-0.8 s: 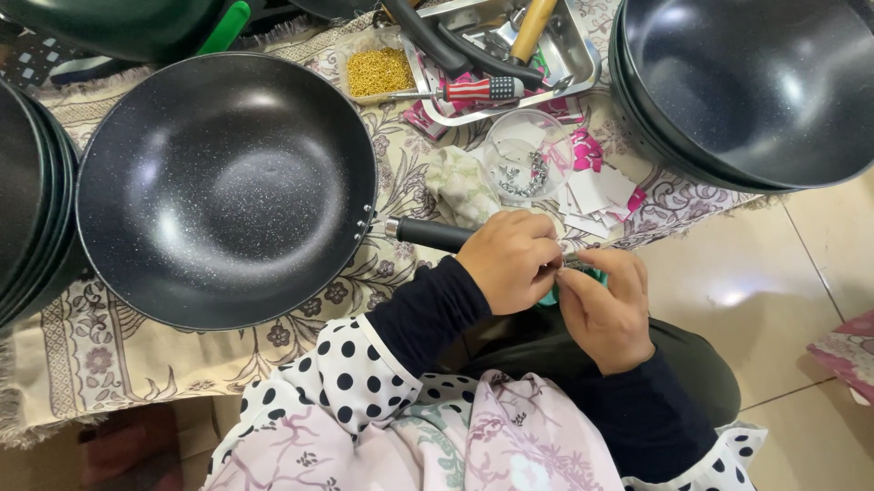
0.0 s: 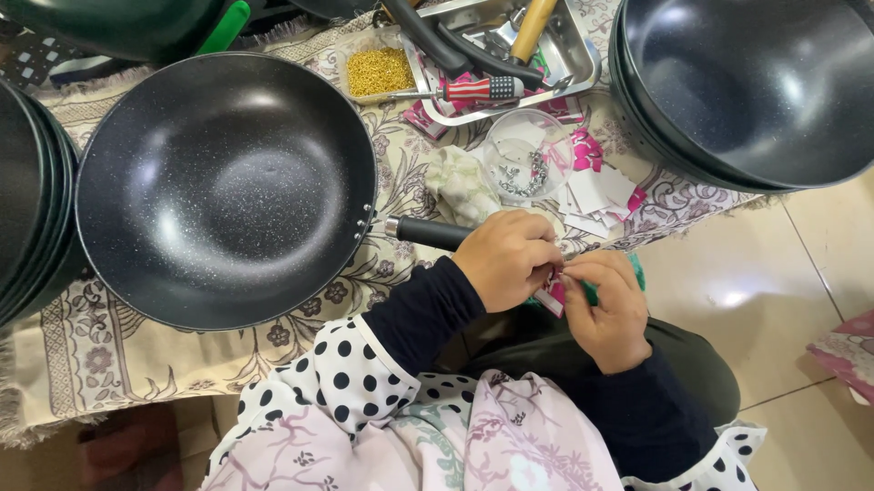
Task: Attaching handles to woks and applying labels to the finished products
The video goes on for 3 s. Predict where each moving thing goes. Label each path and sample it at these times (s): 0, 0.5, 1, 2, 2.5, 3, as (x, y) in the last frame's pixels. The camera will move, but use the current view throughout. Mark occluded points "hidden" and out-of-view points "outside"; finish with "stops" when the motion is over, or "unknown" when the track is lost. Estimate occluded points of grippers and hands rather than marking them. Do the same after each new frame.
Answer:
small pink and white label tag: (552, 296) (554, 285) (558, 273) (556, 280) (556, 284) (555, 290)

